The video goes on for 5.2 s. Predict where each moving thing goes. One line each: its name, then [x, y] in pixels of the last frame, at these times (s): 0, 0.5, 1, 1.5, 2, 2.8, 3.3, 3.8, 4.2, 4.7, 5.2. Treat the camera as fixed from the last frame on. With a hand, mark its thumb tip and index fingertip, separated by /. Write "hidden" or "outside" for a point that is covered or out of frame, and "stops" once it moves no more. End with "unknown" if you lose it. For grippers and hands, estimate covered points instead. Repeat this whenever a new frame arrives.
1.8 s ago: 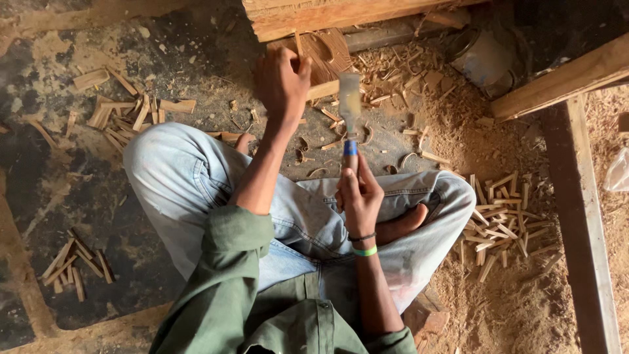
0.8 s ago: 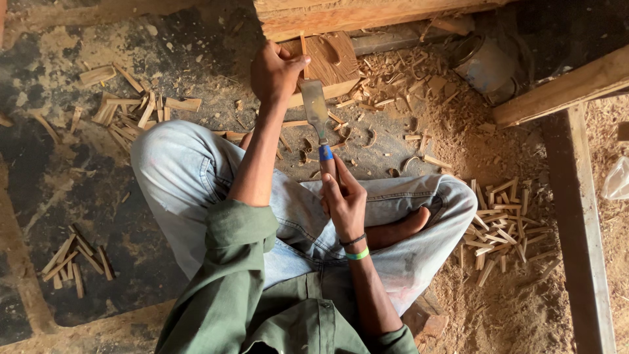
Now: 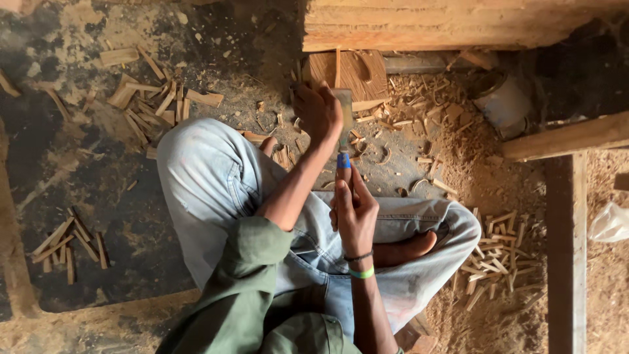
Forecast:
wide chisel with blue-banded wooden handle: [343, 150] [339, 128] [347, 109] [386, 157] [408, 118] [396, 142] [382, 133] [386, 134] [387, 140] [390, 144] [411, 148]
small thin wooden stick: [338, 68] [338, 68] [338, 68] [349, 60] [397, 176] [49, 260] [43, 266] hidden hidden hidden hidden
left hand: [324, 84]/[307, 89] [321, 65]/[292, 54] [312, 73]/[301, 58] [345, 65]/[339, 68] [373, 156]/[362, 151] [84, 248]/[66, 247] [62, 254]/[54, 256] [50, 243]/[46, 237] [372, 256]/[374, 243] [511, 269]/[515, 264] [482, 229]/[481, 230]
right hand: [341, 183]/[348, 163] [335, 152]/[343, 137] [346, 136]/[352, 119] [375, 187]/[394, 169] [396, 145]/[406, 136] [407, 170]/[414, 159] [378, 166]/[393, 150] [384, 164]/[383, 150] [385, 166]/[388, 158] [376, 177]/[387, 161] [398, 181]/[402, 159]

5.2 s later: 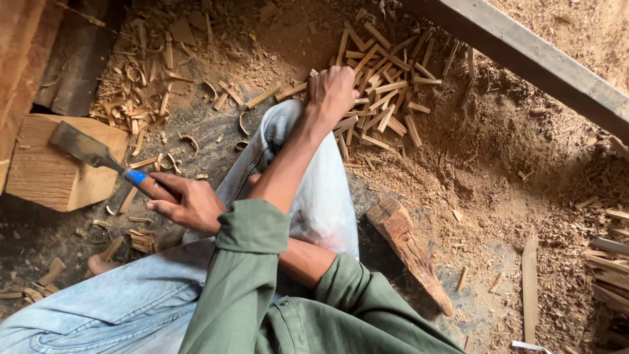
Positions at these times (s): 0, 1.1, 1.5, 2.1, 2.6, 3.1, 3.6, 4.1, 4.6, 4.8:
wide chisel with blue-banded wooden handle: [124, 171] [110, 174] [120, 172] [103, 179] [108, 177] [105, 178] [102, 180] [95, 197] [92, 219] [92, 220]
small thin wooden stick: hidden [61, 159] [75, 162] [51, 158] [66, 155] [63, 166] [57, 159] [45, 157] [56, 141] [57, 142]
left hand: [343, 84]/[342, 89] [34, 166]/[31, 159] [36, 169]/[34, 164] [53, 175]/[50, 187] [49, 174]/[51, 179] [11, 194]/[13, 169] [44, 178]/[42, 184] [18, 171]/[15, 189] [26, 157]/[25, 160] [24, 157]/[20, 160]
right hand: [148, 206]/[152, 174] [140, 206]/[145, 173] [144, 200]/[146, 173] [131, 209]/[132, 180] [134, 207]/[135, 179] [133, 209]/[133, 180] [131, 209]/[131, 184] [126, 221]/[125, 196] [123, 245]/[118, 213] [125, 246]/[117, 214]

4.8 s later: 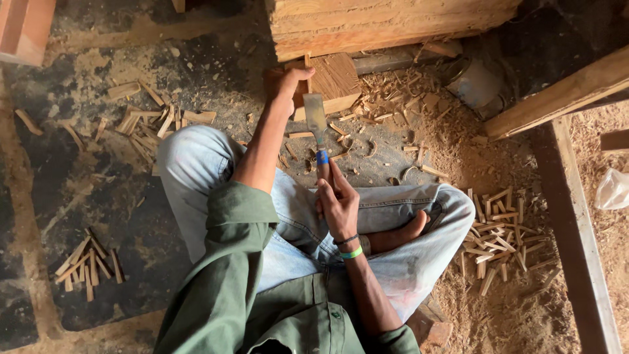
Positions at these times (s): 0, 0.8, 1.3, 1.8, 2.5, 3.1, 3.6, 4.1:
wide chisel with blue-banded wooden handle: [320, 148] [313, 139] [324, 163] [321, 161] [345, 166] [341, 157] [336, 146] [332, 133]
small thin wooden stick: [309, 74] [315, 87] [315, 87] [305, 89] [318, 87] [318, 76] stops
left hand: [312, 72]/[305, 69] [290, 91]/[272, 90] [280, 93]/[263, 92] [302, 84]/[303, 76] [324, 91]/[314, 96] [323, 77]/[310, 83] [365, 128]/[358, 134] [378, 142]/[348, 152]
right hand: [320, 182]/[331, 159] [311, 170]/[322, 150] [321, 187]/[329, 165] [322, 193]/[332, 170] [342, 199]/[349, 178] [341, 191]/[347, 169] [334, 176]/[342, 158] [332, 161]/[329, 167]

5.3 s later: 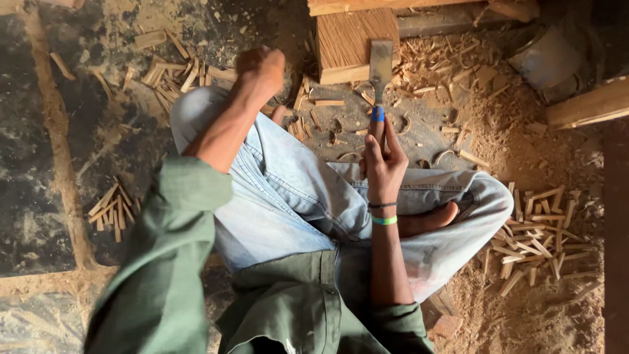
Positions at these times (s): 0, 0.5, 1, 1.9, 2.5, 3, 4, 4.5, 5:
wide chisel with blue-banded wooden handle: [378, 104] [379, 106] [378, 106] [375, 103] [376, 104] [358, 106] [352, 91] [359, 93] [400, 94]
small thin wooden stick: hidden hidden [322, 72] [342, 61] [346, 42] [342, 30] [345, 18] stops
left hand: [280, 86]/[270, 72] [298, 83]/[299, 80] [317, 80]/[313, 74] [328, 62]/[325, 64] [340, 33]/[336, 39] [343, 12]/[333, 20] [395, 94]/[370, 108] [405, 87]/[376, 104] [392, 49]/[379, 56]
right hand: [371, 136]/[385, 116] [370, 139]/[386, 118] [368, 138]/[389, 116] [366, 137]/[386, 114] [365, 138]/[385, 116] [354, 142]/[370, 117] [352, 124]/[352, 129] [358, 135]/[357, 139] [385, 129]/[406, 108]

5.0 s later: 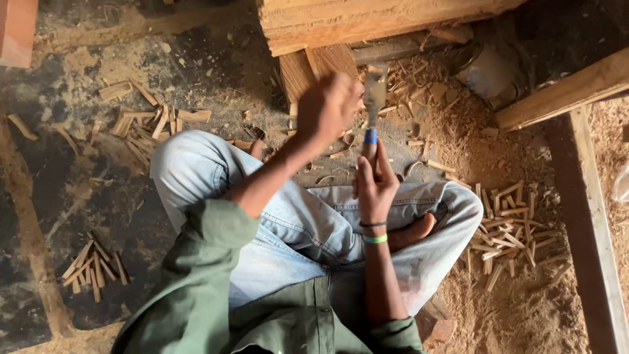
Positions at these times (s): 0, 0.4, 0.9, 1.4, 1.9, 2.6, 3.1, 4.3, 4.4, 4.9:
wide chisel with blue-banded wooden handle: [371, 127] [364, 132] [343, 134] [353, 133] [353, 133] [350, 135] [341, 138] [330, 119] [331, 116] [338, 127]
left hand: [360, 89]/[349, 95] [316, 68]/[313, 82] [310, 63]/[303, 65] [304, 67]/[306, 73] [299, 60]/[299, 60] [316, 65]/[312, 73] [316, 57]/[305, 63] [373, 103]/[351, 113] [373, 103]/[350, 117] [366, 87]/[350, 100]
right hand: [361, 160]/[378, 139] [354, 164]/[371, 143] [341, 168]/[352, 144] [348, 165]/[361, 143] [348, 165]/[361, 143] [346, 167]/[358, 145] [343, 172]/[353, 147] [331, 142]/[339, 127] [329, 148]/[338, 131] [331, 155]/[343, 134]

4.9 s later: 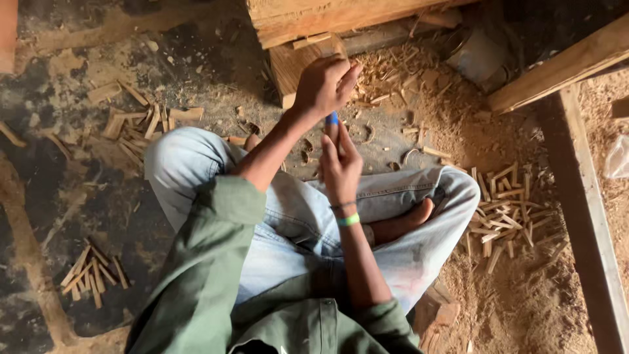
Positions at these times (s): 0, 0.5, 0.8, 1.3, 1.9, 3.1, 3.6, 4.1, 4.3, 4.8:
wide chisel with blue-banded wooden handle: [331, 111] [353, 136] [358, 136] [358, 134] [358, 136] [334, 133] [321, 119] [312, 107] [326, 101] [342, 135]
small thin wooden stick: [312, 40] [293, 33] [296, 38] [300, 46] [305, 56] [302, 52] [310, 53] [316, 62] [318, 65] [323, 74]
left hand: [357, 71]/[342, 84] [306, 45]/[303, 27] [312, 32]/[304, 30] [293, 38]/[295, 17] [294, 51]/[294, 51] [298, 41]/[291, 35] [296, 58]/[275, 59] [292, 54]/[284, 61] [298, 62]/[279, 51] [308, 76]/[305, 71]
right hand: [326, 139]/[337, 118] [349, 165]/[360, 146] [353, 165]/[364, 145] [352, 164]/[359, 144] [353, 164]/[361, 144] [336, 167]/[343, 143] [321, 147]/[331, 128] [309, 131]/[321, 112] [322, 133]/[332, 113] [343, 166]/[352, 144]

